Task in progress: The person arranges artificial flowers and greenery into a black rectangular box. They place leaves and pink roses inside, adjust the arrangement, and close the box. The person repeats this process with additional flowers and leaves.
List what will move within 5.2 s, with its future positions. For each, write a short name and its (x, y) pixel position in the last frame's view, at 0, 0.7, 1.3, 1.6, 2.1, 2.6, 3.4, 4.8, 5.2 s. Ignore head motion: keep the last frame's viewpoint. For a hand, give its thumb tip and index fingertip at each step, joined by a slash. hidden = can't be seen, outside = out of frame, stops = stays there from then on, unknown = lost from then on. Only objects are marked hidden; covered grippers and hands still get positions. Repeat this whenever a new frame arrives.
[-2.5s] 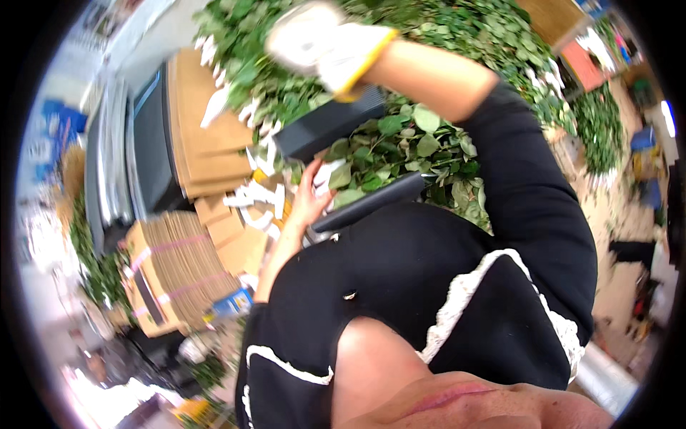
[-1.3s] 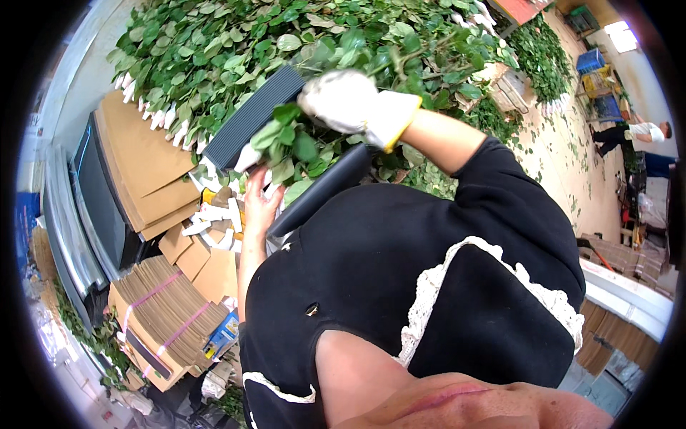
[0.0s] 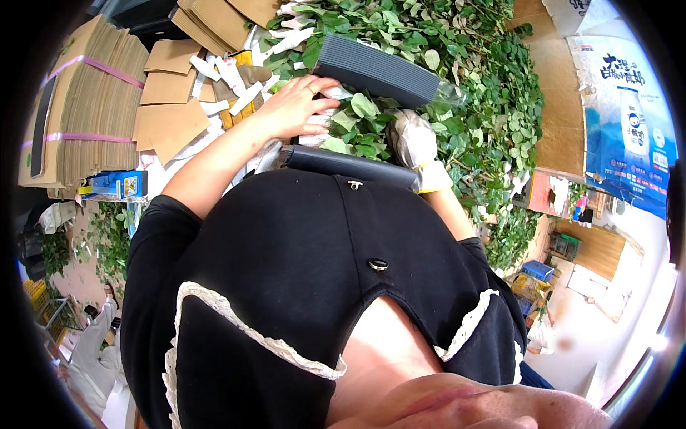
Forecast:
white mesh bud sleeve: (334, 93) (337, 98) (327, 94) (329, 95) (230, 65) hidden hidden hidden hidden
white mesh bud sleeve: (312, 139) (312, 139) (312, 139) (312, 139) (312, 139) (312, 139) (312, 139) (276, 112) hidden
left hand: (320, 130)/(336, 102) (321, 132)/(336, 104) (295, 104)/(292, 95) (322, 90)/(318, 99) (255, 93)/(250, 73) (314, 96)/(312, 103) (313, 117)/(313, 124) (249, 110)/(249, 108) (306, 144)/(319, 111)
right hand: (395, 127)/(393, 117) (376, 140)/(373, 124) (344, 139)/(346, 101) (343, 140)/(346, 104) (346, 141)/(351, 110) (348, 144)/(353, 118) (343, 140)/(347, 109) (346, 140)/(351, 122) (351, 128)/(349, 97)

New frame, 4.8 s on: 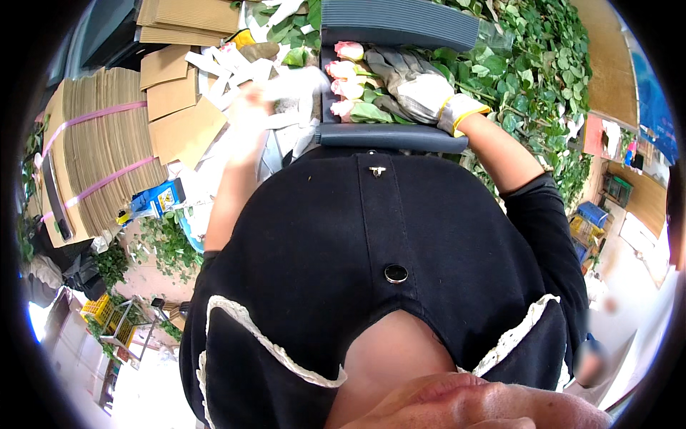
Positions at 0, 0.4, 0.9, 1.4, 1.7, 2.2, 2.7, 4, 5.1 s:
pink rose with leafy stem: (353, 51) (353, 51) (353, 51) (353, 51) (353, 51) (353, 51) (353, 51) (353, 51) (357, 69)
pink rose with leafy stem: (345, 70) (345, 70) (348, 70) (403, 74) (402, 75) (400, 94) (642, 239) hidden hidden
left hand: (266, 87)/(266, 85) (338, 114)/(344, 75) (308, 85)/(316, 75) (312, 86)/(318, 78) (318, 86)/(324, 78) (366, 87)/(374, 67) (352, 84)/(361, 72) (295, 85)/(317, 68) (348, 121)/(361, 85)
right hand: (383, 99)/(386, 77) (386, 87)/(376, 52) (376, 72)/(385, 69) (389, 81)/(386, 74) (394, 82)/(393, 73) (404, 95)/(409, 82) (650, 282)/(654, 273) (380, 110)/(391, 99) (379, 94)/(382, 91)

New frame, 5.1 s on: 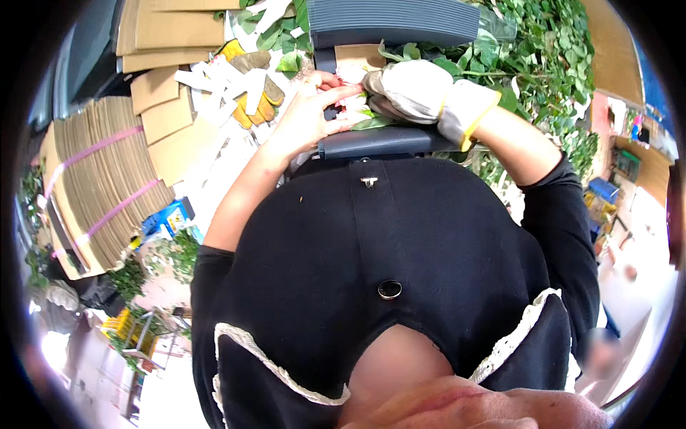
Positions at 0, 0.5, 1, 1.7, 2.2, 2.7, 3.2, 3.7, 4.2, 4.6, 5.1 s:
pink rose with leafy stem: hidden hidden hidden hidden hidden (477, 29) (381, 63) (424, 80) (488, 71) (352, 63) (361, 62)
white mesh bud sleeve: hidden hidden hidden hidden hidden (364, 3) (349, 60) (362, 85) (363, 92) (362, 93) hidden
left hand: (350, 127)/(360, 88) (342, 126)/(351, 94) (341, 108)/(345, 93) (350, 104)/(352, 70) (356, 112)/(355, 70) (346, 110)/(345, 77) (351, 106)/(351, 78) (343, 77)/(353, 76) (343, 93)/(355, 79) (346, 97)/(350, 81) (354, 85)/(353, 52)
right hand: (379, 97)/(382, 92) (364, 72)/(368, 71) (467, 97)/(467, 92) (456, 98)/(459, 93) outside (547, 84)/(553, 51) (386, 67)/(380, 56) (454, 81)/(451, 70) (469, 68)/(462, 49) (384, 69)/(367, 55) (384, 68)/(372, 58)

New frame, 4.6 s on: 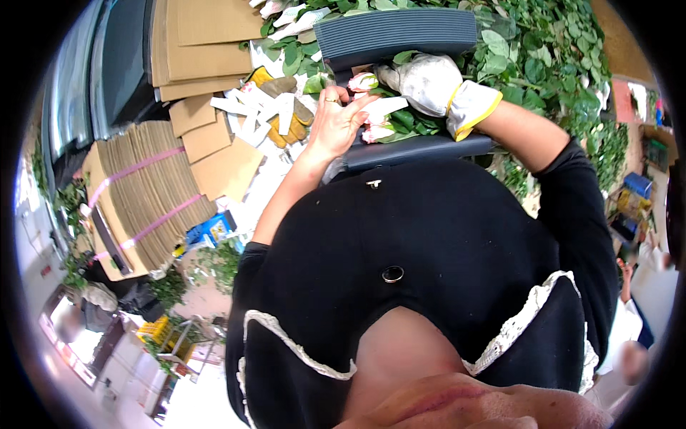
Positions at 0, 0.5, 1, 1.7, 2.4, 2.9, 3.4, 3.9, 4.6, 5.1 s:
left hand: (369, 112)/(372, 97) (373, 101)/(369, 70) (371, 106)/(370, 76) (374, 104)/(369, 74) (365, 106)/(363, 78) (368, 104)/(369, 78) (376, 115)/(375, 90) (376, 109)/(375, 83) (383, 108)/(382, 80) (378, 107)/(375, 76)
right hand: (400, 82)/(384, 71) (400, 81)/(388, 73) (422, 101)/(419, 96) (386, 105)/(387, 97) (462, 74)/(460, 68) (481, 93)/(482, 89) outside unknown

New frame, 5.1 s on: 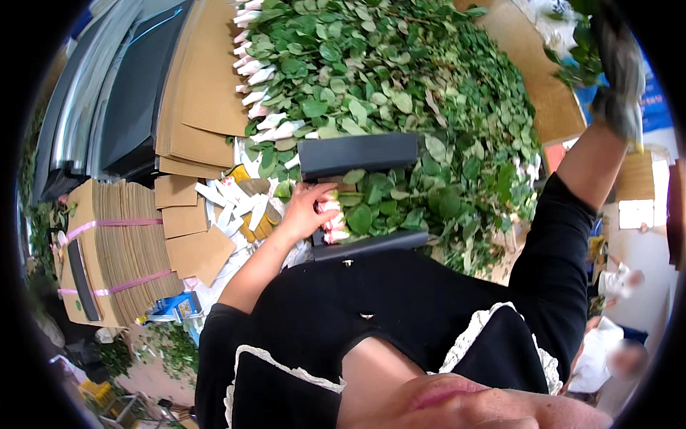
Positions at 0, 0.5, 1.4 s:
leafy rose in white sleeve: (577, 38) (333, 193) (348, 197)
right hand: (584, 22)/(587, 7) (355, 200)/(349, 191) (363, 197)/(366, 187)

